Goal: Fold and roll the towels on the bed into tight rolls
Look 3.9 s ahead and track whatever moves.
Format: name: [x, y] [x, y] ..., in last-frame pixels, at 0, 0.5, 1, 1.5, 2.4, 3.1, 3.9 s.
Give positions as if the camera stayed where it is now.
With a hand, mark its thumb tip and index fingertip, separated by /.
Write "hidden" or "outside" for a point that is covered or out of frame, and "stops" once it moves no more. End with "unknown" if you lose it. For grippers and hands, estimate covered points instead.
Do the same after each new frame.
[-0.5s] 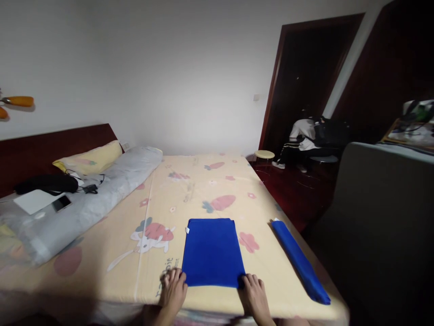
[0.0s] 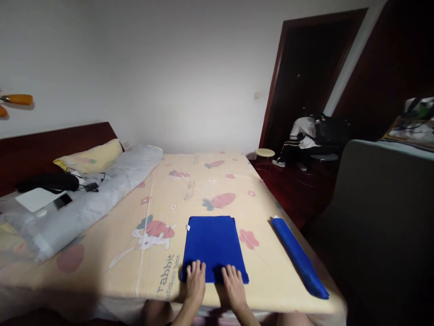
blue towel: [213, 249] [213, 251] [213, 245] [213, 244] [213, 244] [212, 238] [212, 236]
left hand: [201, 275]/[204, 264] [185, 296]/[192, 279] [180, 269]/[187, 263] [197, 261]/[192, 258] [186, 268]/[190, 263] [184, 251]/[188, 244] [203, 259]/[209, 247]
right hand: [228, 280]/[220, 270] [244, 296]/[237, 280] [246, 271]/[240, 267] [230, 264]/[233, 266] [247, 272]/[240, 266] [243, 251]/[238, 244] [219, 260]/[211, 247]

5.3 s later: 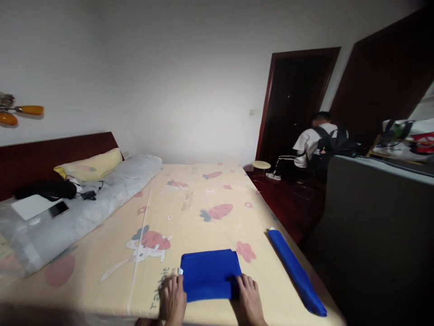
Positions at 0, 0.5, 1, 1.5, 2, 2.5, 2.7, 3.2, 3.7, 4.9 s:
left hand: [178, 291]/[183, 277] [199, 304]/[204, 282] [179, 298]/[191, 283] [179, 282]/[180, 276] [204, 291]/[209, 270] [188, 282]/[187, 268] [185, 275]/[186, 268] [180, 270]/[181, 275] [177, 269]/[178, 272] [190, 274]/[194, 258]
right hand: [244, 289]/[235, 277] [227, 303]/[221, 284] [244, 292]/[235, 277] [240, 275]/[236, 266] [214, 289]/[209, 270] [227, 285]/[221, 265] [227, 286]/[221, 266] [228, 284]/[221, 266] [228, 285]/[221, 266] [222, 272]/[215, 256]

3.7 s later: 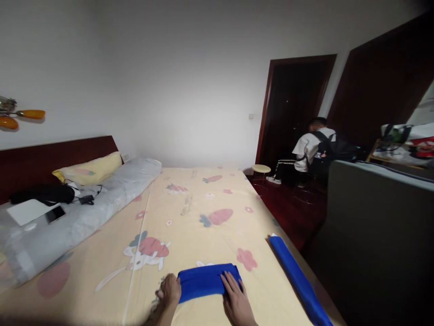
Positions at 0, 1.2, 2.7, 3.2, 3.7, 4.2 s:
blue towel: [207, 281] [208, 278] [205, 272] [210, 287] [234, 278] [278, 247]
left hand: [175, 278]/[176, 281] [188, 284]/[193, 266] unknown
right hand: [229, 296]/[220, 275] [222, 282]/[214, 264] [212, 262]/[209, 249] [209, 283]/[207, 268] [238, 253]/[232, 238] [278, 254]/[279, 248]

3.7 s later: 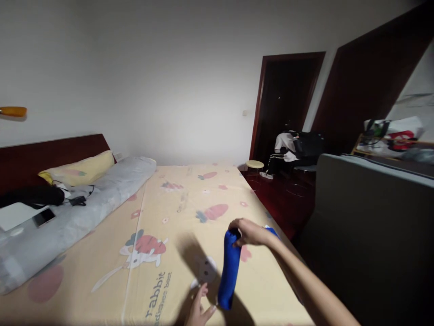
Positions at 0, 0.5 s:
blue towel: [230, 269] [271, 237]
left hand: [210, 309]/[208, 286] [203, 304]/[205, 298]
right hand: [233, 245]/[227, 232] [271, 244]/[271, 238]

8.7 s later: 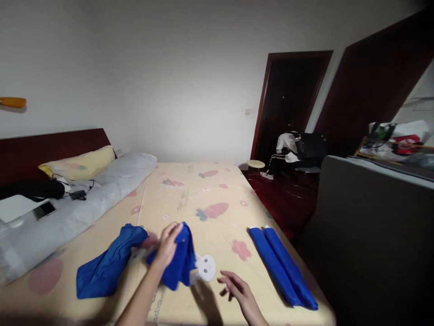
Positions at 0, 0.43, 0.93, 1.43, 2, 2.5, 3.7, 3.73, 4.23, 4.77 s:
blue towel: [178, 259] [215, 275] [215, 285] [217, 285] [209, 275] [209, 277] [205, 232] [205, 236] [207, 271] [205, 279]
left hand: [182, 225]/[180, 228] [218, 268]/[215, 273] [200, 271]/[201, 267] [197, 265]/[196, 266] [155, 249]/[160, 245] [136, 247]/[136, 245] [133, 240]/[133, 239] [133, 245]/[133, 245] [127, 297]/[124, 295] [142, 282]/[148, 272]
right hand: [225, 279]/[218, 275] [217, 285]/[215, 274] [224, 271]/[223, 277] [240, 261]/[237, 264] [272, 272]/[266, 274] [288, 275]/[286, 274] [271, 242]/[269, 240] [271, 248]/[268, 247] [281, 306]/[272, 298] [257, 293]/[253, 282]

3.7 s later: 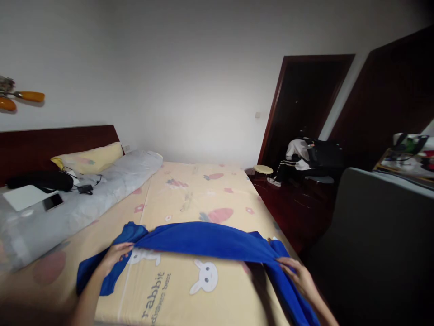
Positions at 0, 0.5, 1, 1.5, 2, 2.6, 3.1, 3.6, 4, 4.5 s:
blue towel: [207, 240] [207, 277] [205, 286] [201, 283] stops
left hand: [135, 246]/[135, 245] [125, 300]/[123, 296] [141, 285]/[148, 274] outside/[196, 302] [179, 314]/[183, 314] [165, 250]/[162, 241] [159, 245]/[155, 237] [158, 247]/[155, 237] [156, 246]/[151, 235] [157, 242]/[153, 237]
right hand: [280, 264]/[277, 262] outside/[278, 319] [262, 312]/[257, 299] [217, 317]/[220, 294] [225, 301]/[225, 290] [241, 259]/[246, 249] [248, 260]/[251, 249] [250, 258]/[252, 249] [250, 261]/[254, 251] [253, 255]/[258, 247]

